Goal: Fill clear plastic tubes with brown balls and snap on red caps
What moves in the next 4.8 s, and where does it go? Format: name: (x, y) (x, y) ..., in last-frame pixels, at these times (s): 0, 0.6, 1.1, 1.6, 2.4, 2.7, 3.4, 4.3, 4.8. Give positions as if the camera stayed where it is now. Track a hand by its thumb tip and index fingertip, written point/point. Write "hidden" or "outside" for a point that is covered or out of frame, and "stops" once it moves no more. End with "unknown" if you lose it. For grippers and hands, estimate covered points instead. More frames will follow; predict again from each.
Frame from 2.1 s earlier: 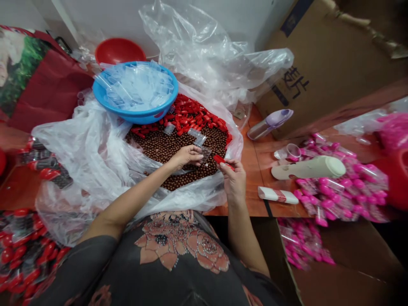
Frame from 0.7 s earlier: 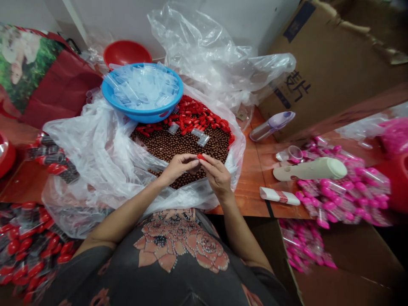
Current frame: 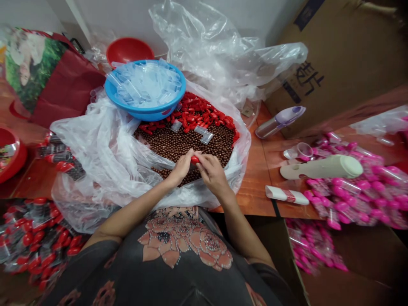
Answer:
clear plastic tube: (194, 167) (191, 168) (174, 166) hidden hidden hidden hidden hidden hidden
red cap: (195, 159) (192, 158) (173, 157) hidden hidden hidden hidden hidden hidden
clear plastic tube: (177, 126) (177, 126) (177, 126) (177, 126) (170, 144) (183, 150) (200, 148) (192, 155) (189, 157)
red cap: hidden hidden hidden hidden hidden (213, 137) (222, 153) (214, 148) (204, 150)
left hand: (193, 149)/(203, 155) (192, 149)/(199, 153) (167, 145)/(172, 145) (54, 122)/(62, 128) (169, 147)/(173, 141) (182, 154)/(186, 147) (201, 154)/(202, 148) (192, 160)/(195, 153) (188, 160)/(190, 154)
right hand: (199, 165)/(195, 152) (183, 173)/(191, 153) (172, 176)/(177, 151) (213, 132)/(210, 128) (206, 130)/(201, 129) (211, 137)/(210, 137) (223, 158)/(225, 150) (212, 154)/(211, 145) (206, 155)/(204, 145)

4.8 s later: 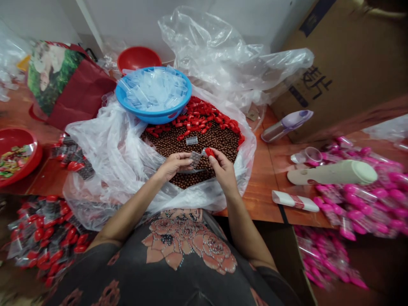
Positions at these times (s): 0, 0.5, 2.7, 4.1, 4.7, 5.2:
clear plastic tube: (195, 159) (198, 162) (196, 167) (190, 176) (189, 175) (181, 177)
red cap: (210, 152) (208, 153) hidden (191, 169) (189, 166) (181, 168)
left hand: (194, 162)/(196, 156) (196, 166)/(198, 157) (191, 170)/(193, 163) (189, 161)/(195, 160) (184, 156)/(193, 155) (178, 159)/(182, 156)

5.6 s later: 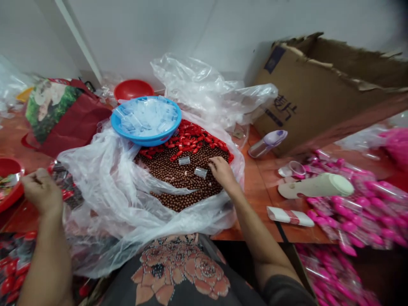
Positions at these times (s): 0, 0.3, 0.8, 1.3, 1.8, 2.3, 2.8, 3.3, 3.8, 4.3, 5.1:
clear plastic tube: (184, 161) (184, 161) (185, 166) (194, 163) (198, 161) (199, 163) (204, 162) (193, 171) (205, 173) stops
red cap: hidden hidden (223, 161) (213, 181) (207, 180) (213, 178) (224, 175) (222, 174) (225, 174) (221, 171) (212, 167)
left hand: (45, 171)/(48, 176) (85, 156)/(86, 152) (185, 168)/(185, 163) (196, 166)/(195, 163) (200, 165)/(196, 162) (199, 166)/(198, 163) (204, 165)/(202, 161) (196, 173)/(196, 171) (204, 176)/(204, 171) (203, 177)/(201, 173) (201, 178)/(202, 168)
right hand: (210, 164)/(206, 159) (227, 157)/(223, 154) (221, 163)/(220, 156) (216, 186)/(213, 184) (213, 187)/(209, 180) (215, 184)/(213, 178) (221, 181)/(221, 175) (220, 181)/(220, 174) (221, 181)/(222, 174) (218, 179)/(218, 172) (216, 177)/(214, 165)

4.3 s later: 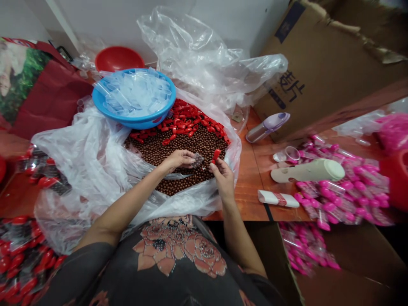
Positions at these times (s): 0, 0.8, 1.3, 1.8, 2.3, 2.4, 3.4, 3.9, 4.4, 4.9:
clear plastic tube: (198, 160) (196, 158) (195, 159) (195, 163) (194, 163) (195, 164) hidden hidden hidden (178, 179)
red cap: (216, 156) (207, 152) (206, 154) (198, 158) (204, 158) (204, 159) hidden hidden (167, 171) (176, 172)
left hand: (197, 162)/(195, 158) (195, 163)/(196, 153) (191, 163)/(192, 155) (195, 169)/(196, 159) stops
right hand: (212, 164)/(213, 157) (211, 163)/(209, 150) (211, 164)/(208, 152) (203, 165)/(200, 159) (210, 161)/(206, 154) (207, 161)/(203, 154) unknown

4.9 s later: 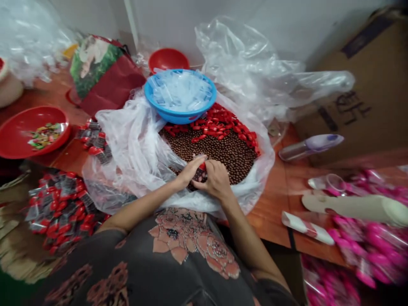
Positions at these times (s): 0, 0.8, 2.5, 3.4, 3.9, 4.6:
clear plastic tube: (201, 175) (201, 158) hidden hidden hidden hidden
red cap: (203, 167) (201, 154) hidden hidden hidden hidden
clear plastic tube: hidden hidden (202, 158) (189, 149) (216, 148) (221, 149)
red cap: hidden hidden hidden (218, 147) (230, 173) (237, 162)
left hand: (202, 158)/(208, 156) (206, 161)/(203, 157) (97, 121)/(95, 116) (190, 148)/(192, 147) (218, 152)/(220, 149) (223, 152)/(221, 147)
right hand: (194, 178)/(201, 164) (219, 168)/(213, 165) (204, 162)/(204, 155) (215, 148)/(213, 144) (233, 176)/(230, 170) (239, 164)/(239, 156)

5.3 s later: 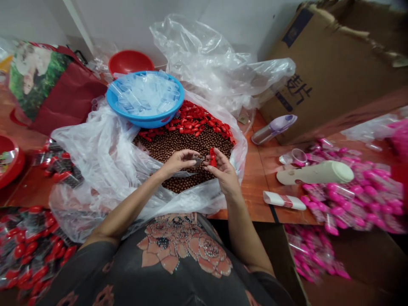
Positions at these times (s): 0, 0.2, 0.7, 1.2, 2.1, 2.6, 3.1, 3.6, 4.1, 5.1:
clear plastic tube: (198, 160) (199, 163) (195, 168) (192, 170) (187, 180) (186, 183) (41, 158) hidden hidden hidden
red cap: (212, 157) (213, 159) (200, 163) (197, 164) (190, 169) (185, 174) (33, 158) hidden hidden hidden
pile of brown balls: (185, 146) (185, 146) (185, 146) (185, 146) (185, 146) (185, 146) (193, 152) (190, 157) (189, 148) (196, 152)
left hand: (197, 163)/(199, 155) (198, 167)/(200, 159) (198, 173)/(203, 169) (199, 174)/(203, 170) (190, 163)/(196, 170) (184, 164)/(188, 161) (43, 155)/(40, 153) (70, 151)/(64, 141) (129, 156)/(128, 158) (139, 168)/(136, 170)
right hand: (208, 165)/(213, 148) (211, 165)/(216, 149) (205, 171)/(202, 160) (203, 172)/(198, 161) (186, 184)/(196, 165) (181, 185)/(182, 166) (145, 146)/(138, 143) (167, 143)/(167, 138) (142, 173)/(134, 174) (180, 162)/(177, 160)

